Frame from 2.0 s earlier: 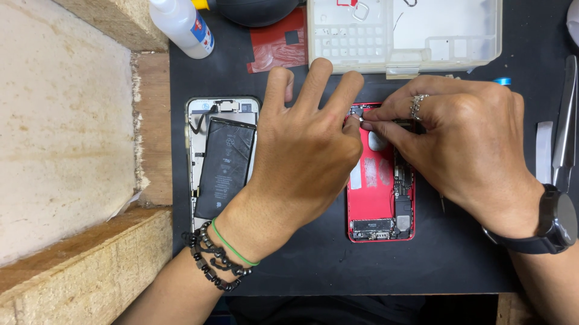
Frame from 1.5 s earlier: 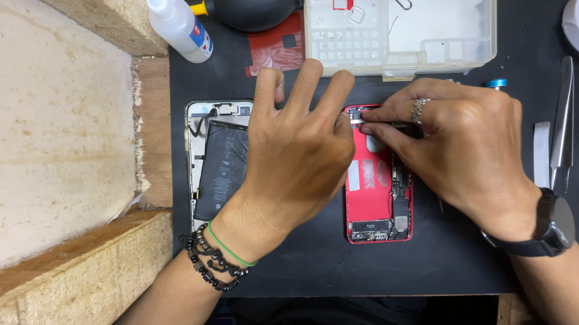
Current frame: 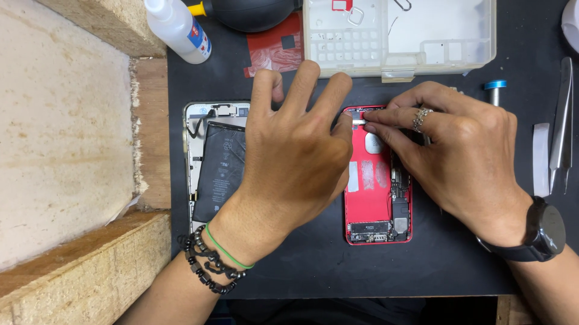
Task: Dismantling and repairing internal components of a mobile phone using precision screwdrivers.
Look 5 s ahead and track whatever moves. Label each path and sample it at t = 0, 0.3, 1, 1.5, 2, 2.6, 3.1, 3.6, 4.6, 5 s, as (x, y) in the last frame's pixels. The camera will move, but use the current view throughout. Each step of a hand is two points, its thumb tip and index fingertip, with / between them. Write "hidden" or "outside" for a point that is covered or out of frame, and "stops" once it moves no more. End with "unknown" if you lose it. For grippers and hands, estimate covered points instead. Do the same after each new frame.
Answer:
left hand: (325, 123)/(324, 148) (323, 127)/(323, 149) (328, 126)/(324, 149) (330, 126)/(327, 150) (354, 132)/(354, 123) (355, 118)/(364, 112) (360, 117)/(365, 110) (354, 114)/(362, 108) (330, 142)/(335, 129) (330, 144)/(338, 127)

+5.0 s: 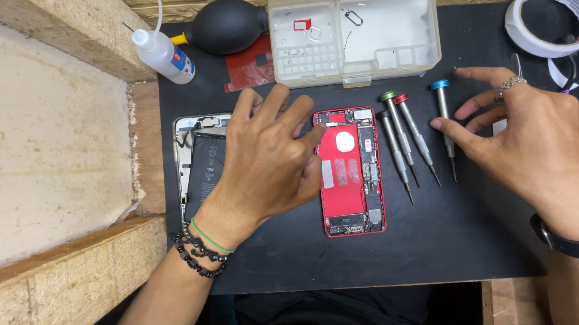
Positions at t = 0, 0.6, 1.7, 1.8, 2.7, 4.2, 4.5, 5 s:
blue-capped precision screwdriver: (446, 126) (446, 126) (447, 129) (448, 128) (448, 127) (470, 81) (431, 76) (403, 83)
left hand: (301, 154)/(307, 139) (304, 153)/(302, 146) (305, 147)/(300, 146) (306, 145)/(301, 146) (308, 141)/(312, 139) (303, 143)/(295, 156) (301, 144)/(289, 164) (299, 139)/(288, 164)
right hand: (435, 122)/(456, 77) (434, 124)/(453, 82) (435, 124)/(454, 85) (435, 124)/(454, 86) (445, 129)/(457, 78) (476, 81)/(519, 37) (428, 79)/(483, 40) (399, 82)/(447, 49)

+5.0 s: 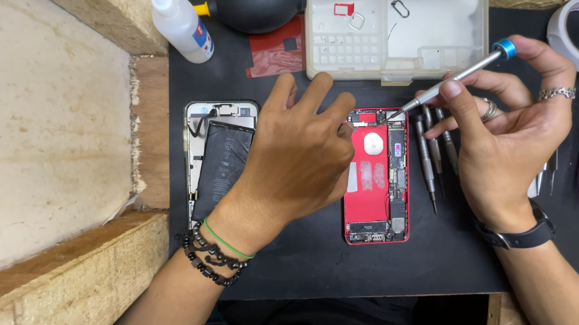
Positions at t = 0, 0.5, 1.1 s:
right hand: (449, 79)/(516, 48) (438, 82)/(505, 50) (462, 73)/(524, 47)

